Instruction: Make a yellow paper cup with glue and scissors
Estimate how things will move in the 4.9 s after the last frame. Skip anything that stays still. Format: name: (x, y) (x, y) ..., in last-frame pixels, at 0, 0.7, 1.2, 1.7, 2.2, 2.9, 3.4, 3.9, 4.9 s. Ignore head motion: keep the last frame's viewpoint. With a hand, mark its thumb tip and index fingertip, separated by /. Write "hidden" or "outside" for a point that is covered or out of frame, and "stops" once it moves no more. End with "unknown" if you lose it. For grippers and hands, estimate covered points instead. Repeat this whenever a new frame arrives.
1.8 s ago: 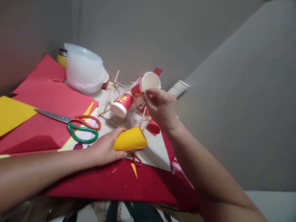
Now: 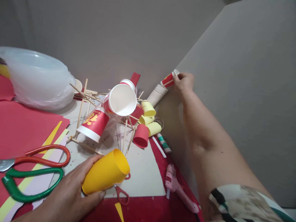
yellow paper cup sleeve: (106, 172) (102, 163) (103, 161) (103, 160) (99, 164) (96, 170) (96, 166) stops
red printed paper cup: (170, 80) (188, 118) (233, 170) (174, 175) (126, 170) (118, 167) stops
left hand: (97, 187)/(101, 157) (105, 184)/(102, 157) (109, 187)/(103, 156) (110, 197)/(101, 155) (109, 200)/(109, 157) (109, 199)/(105, 157) (109, 195)/(105, 160) (103, 194)/(104, 165) (107, 191)/(104, 161)
right hand: (171, 73)/(173, 70) (220, 108)/(184, 101) (197, 163)/(196, 165) (176, 165)/(152, 165) (133, 183)/(140, 181) (121, 180)/(128, 175) (122, 182)/(127, 176) (124, 183)/(122, 171) (123, 182)/(120, 161)

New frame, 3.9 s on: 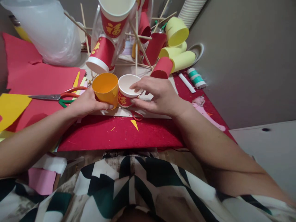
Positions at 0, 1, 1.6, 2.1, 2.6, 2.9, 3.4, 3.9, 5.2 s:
yellow paper cup sleeve: (106, 90) (104, 87) (106, 87) (105, 89) (105, 90) (103, 90) (100, 92) (110, 113) (106, 102)
left hand: (115, 107)/(116, 94) (115, 99)/(114, 88) (117, 104)/(114, 89) (117, 103)/(114, 88) (116, 103)/(113, 90) (116, 99)/(113, 87) (108, 92)/(110, 84) (119, 120)/(123, 108) (113, 112)/(116, 95)
right hand: (132, 101)/(130, 93) (131, 100)/(128, 86) (130, 100)/(125, 87) (130, 101)/(126, 84) unknown

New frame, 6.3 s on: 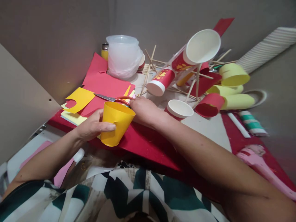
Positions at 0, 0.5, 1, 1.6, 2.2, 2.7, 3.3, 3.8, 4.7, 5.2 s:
yellow paper cup sleeve: (116, 123) (111, 122) (113, 124) (161, 156) (187, 157) (156, 129) (145, 122) (143, 118) (151, 125) (166, 101)
large scissors with green and orange handles: (115, 101) (116, 103) (161, 117) (295, 168) outside (276, 175) (212, 172) (223, 170) (210, 161) (214, 157)
left hand: (116, 128)/(122, 122) (113, 136)/(116, 117) (114, 121)/(122, 117) (173, 150)/(171, 156) (177, 168)/(167, 133) (143, 134)/(144, 126) (136, 141)/(128, 111) (132, 127)/(132, 116) (140, 126)/(139, 123) (149, 108)/(149, 105)
right hand: (128, 111)/(130, 109) (122, 114)/(126, 111) (154, 142)/(159, 132) (199, 169)/(210, 159) (220, 163)/(235, 166) (224, 172)/(218, 163) (195, 180)/(199, 176) (206, 182)/(206, 167) (195, 172)/(205, 164) (210, 166)/(217, 156)

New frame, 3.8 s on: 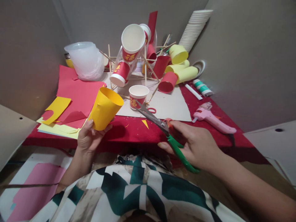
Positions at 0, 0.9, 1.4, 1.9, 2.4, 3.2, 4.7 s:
yellow paper cup sleeve: (105, 109) (116, 114) (116, 90) (106, 74) (110, 83) (112, 85) (126, 100)
large scissors with green and orange handles: (166, 129) (163, 126) (174, 124) (185, 119) (175, 112) (169, 111) (177, 123)
left hand: (94, 119)/(98, 111) (103, 117)/(108, 115) (104, 100)/(107, 97) (104, 92)/(108, 84) (112, 101)/(114, 88) (117, 106)/(120, 96) (131, 117)/(131, 108)
right hand: (159, 142)/(165, 133) (156, 139)/(166, 131) (174, 132)/(179, 123) (183, 127)/(193, 125) (174, 116)/(183, 109) (171, 118)/(176, 109) (140, 101)/(134, 81)

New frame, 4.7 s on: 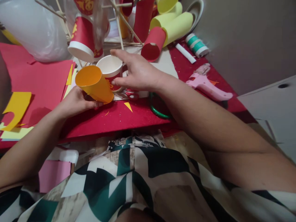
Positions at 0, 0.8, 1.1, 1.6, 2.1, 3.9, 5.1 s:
yellow paper cup sleeve: (95, 84) (96, 85) (96, 85) (96, 86) (96, 87) (98, 88) (82, 103)
large scissors with green and orange handles: (156, 99) (156, 99) (156, 99) (156, 99) (156, 99) hidden (155, 85)
left hand: (105, 106)/(105, 93) (107, 105)/(106, 95) (106, 104)/(107, 93) (107, 107)/(106, 96) (106, 106)/(105, 95) (100, 76)/(101, 70) (66, 116)/(69, 113)
right hand: (115, 82)/(102, 54) (113, 83)/(100, 54) (112, 84)/(99, 55) (114, 85)/(104, 55) (117, 84)/(105, 49) (111, 91)/(97, 73) (159, 102)/(160, 97)

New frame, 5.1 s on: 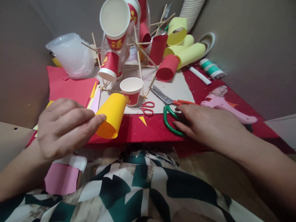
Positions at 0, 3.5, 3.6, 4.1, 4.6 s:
yellow paper cup sleeve: (111, 115) (113, 115) (119, 117) (123, 117) (126, 111)
large scissors with green and orange handles: (171, 103) hidden (151, 116) (143, 120) (155, 122)
left hand: (98, 124)/(103, 122) (106, 133)/(106, 129) (113, 137)/(114, 135) (128, 147)/(130, 143) (138, 147)/(135, 140)

